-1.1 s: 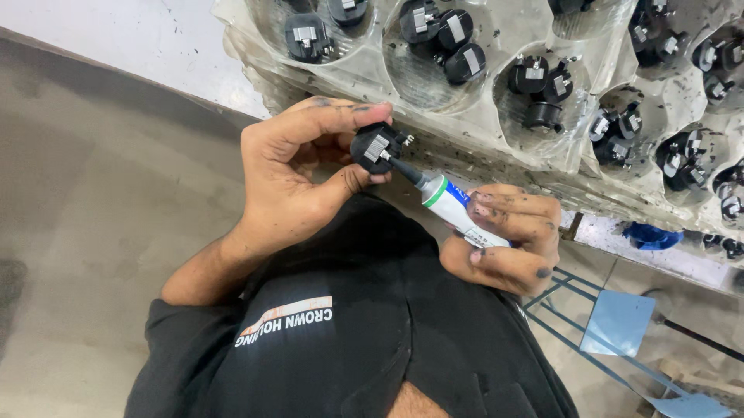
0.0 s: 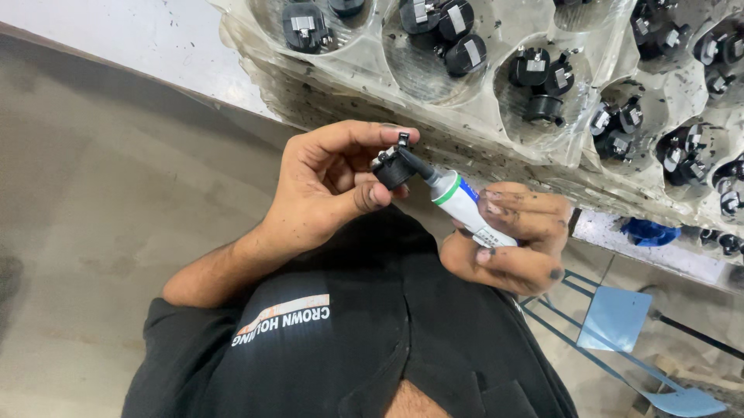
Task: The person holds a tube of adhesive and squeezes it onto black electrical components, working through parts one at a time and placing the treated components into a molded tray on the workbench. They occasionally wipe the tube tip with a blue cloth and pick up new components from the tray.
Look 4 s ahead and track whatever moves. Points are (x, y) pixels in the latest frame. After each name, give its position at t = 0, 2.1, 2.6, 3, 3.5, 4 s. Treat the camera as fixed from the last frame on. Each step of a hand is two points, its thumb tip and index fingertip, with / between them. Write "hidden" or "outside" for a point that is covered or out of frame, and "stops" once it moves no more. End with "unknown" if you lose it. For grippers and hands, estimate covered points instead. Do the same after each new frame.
white adhesive tube with black nozzle: (460, 203) (483, 209) (470, 210) (505, 204) (474, 200) (445, 209)
right hand: (453, 205)/(490, 248) (480, 216)/(514, 249) (466, 221)/(497, 254) (499, 216)/(540, 249) (472, 216)/(525, 235) (421, 234)/(474, 248)

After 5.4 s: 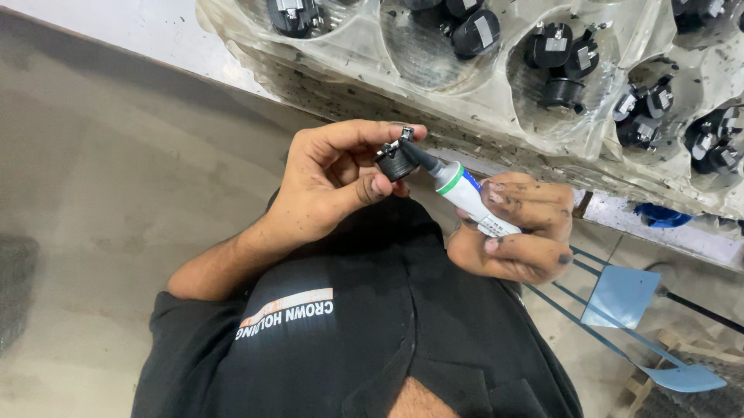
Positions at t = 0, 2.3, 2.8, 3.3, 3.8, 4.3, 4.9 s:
white adhesive tube with black nozzle: (467, 194) (504, 212) (499, 211) (507, 200) (475, 210) (458, 207) (458, 210)
round black electrical component: hidden hidden hidden outside (385, 149) stops
right hand: (463, 192)/(505, 231) (500, 228)/(541, 256) (495, 222)/(534, 251) (500, 213)/(538, 245) (468, 220)/(520, 242) (440, 234)/(492, 247) (428, 233)/(486, 253)

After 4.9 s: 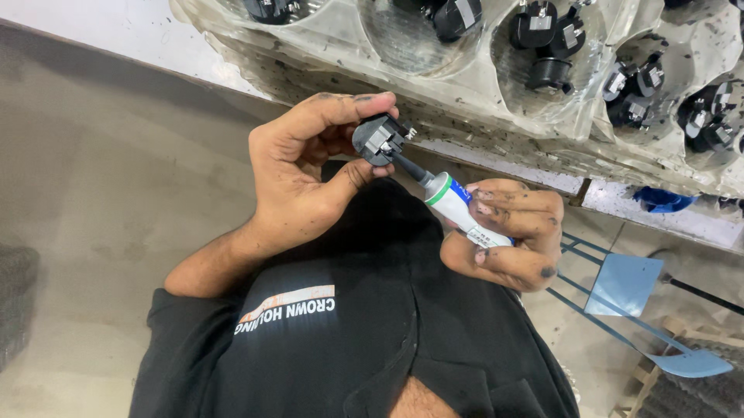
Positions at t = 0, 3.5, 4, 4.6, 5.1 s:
white adhesive tube with black nozzle: (455, 202) (502, 191) (501, 188) (530, 179) (492, 184)
round black electrical component: hidden hidden hidden (320, 55) (365, 123)
right hand: (425, 226)/(483, 244) (497, 204)/(542, 231) (497, 203)/(543, 228) (524, 194)/(560, 221) (476, 191)/(532, 222)

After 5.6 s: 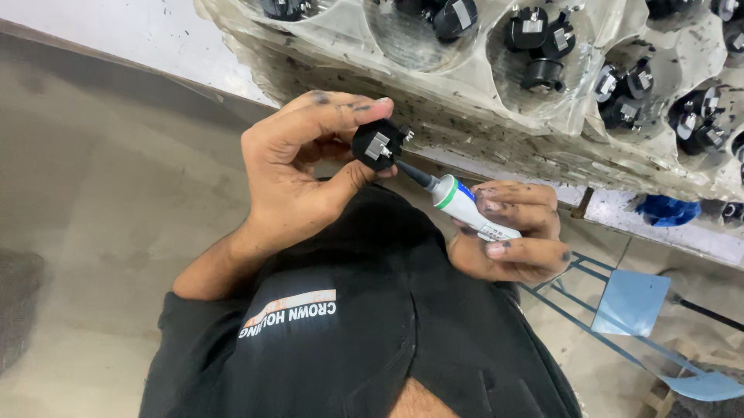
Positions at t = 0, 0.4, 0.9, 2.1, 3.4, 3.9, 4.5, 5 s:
white adhesive tube with black nozzle: (463, 206) (458, 211) (457, 215) (467, 208) (516, 197) (517, 196) (534, 200) (478, 202)
round black electrical component: (378, 144) (389, 152) (384, 150) (399, 169) hidden hidden hidden hidden
round black electrical component: hidden hidden hidden hidden hidden hidden (424, 133) (396, 139)
left hand: (387, 159)/(379, 116) (392, 171)/(396, 118) (391, 173)/(390, 121) (384, 189)/(396, 146) unknown
right hand: (452, 213)/(500, 237) (453, 231)/(491, 248) (451, 227)/(486, 251) (465, 208)/(503, 241) (509, 199)/(552, 237) (512, 204)/(549, 234) (526, 205)/(566, 239) (472, 205)/(518, 232)

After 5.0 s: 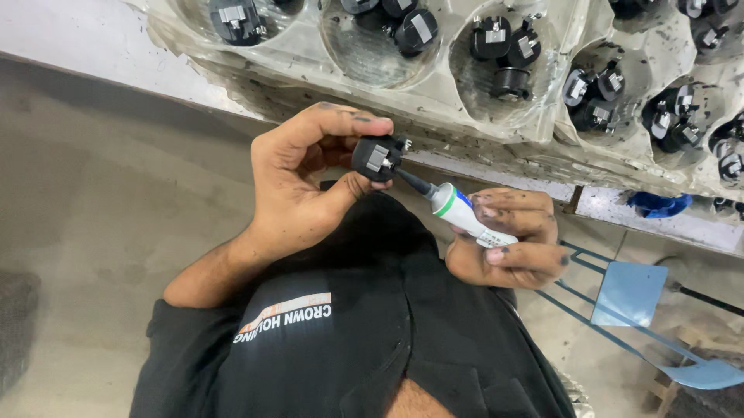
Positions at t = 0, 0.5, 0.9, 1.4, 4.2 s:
white adhesive tube with black nozzle: (462, 214) (451, 209) (450, 208) (474, 211) (536, 197)
right hand: (456, 217)/(501, 241) (436, 245)/(483, 244) (437, 230)/(481, 244) (466, 212)/(505, 239) (527, 204)/(570, 243)

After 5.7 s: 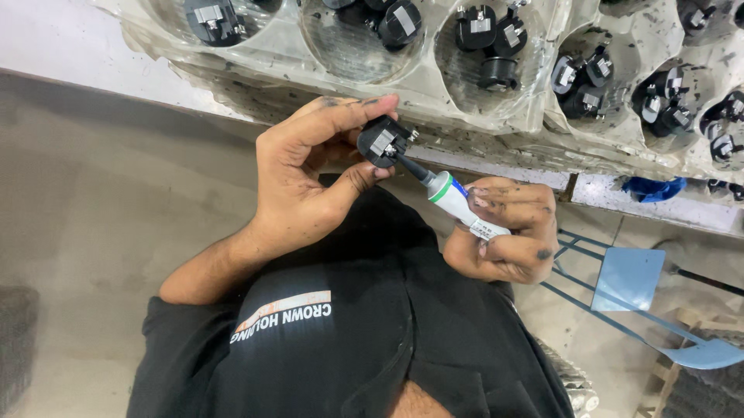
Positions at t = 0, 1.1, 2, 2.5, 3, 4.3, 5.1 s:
white adhesive tube with black nozzle: (455, 201) (455, 188) (522, 207) (516, 191) (517, 175) (496, 180) (454, 203)
round black electrical component: (382, 142) (383, 150) outside hidden hidden hidden hidden
round black electrical component: (338, 2) (338, 2) (338, 2) (338, 2) (338, 2) outside (363, 143)
left hand: (380, 162)/(386, 105) (370, 172)/(383, 131) (421, 22)/outside unknown
right hand: (472, 203)/(487, 234) (449, 188)/(483, 223) (515, 214)/(559, 241) (511, 201)/(549, 231) (508, 186)/(547, 214) (490, 186)/(526, 218) (475, 210)/(499, 233)

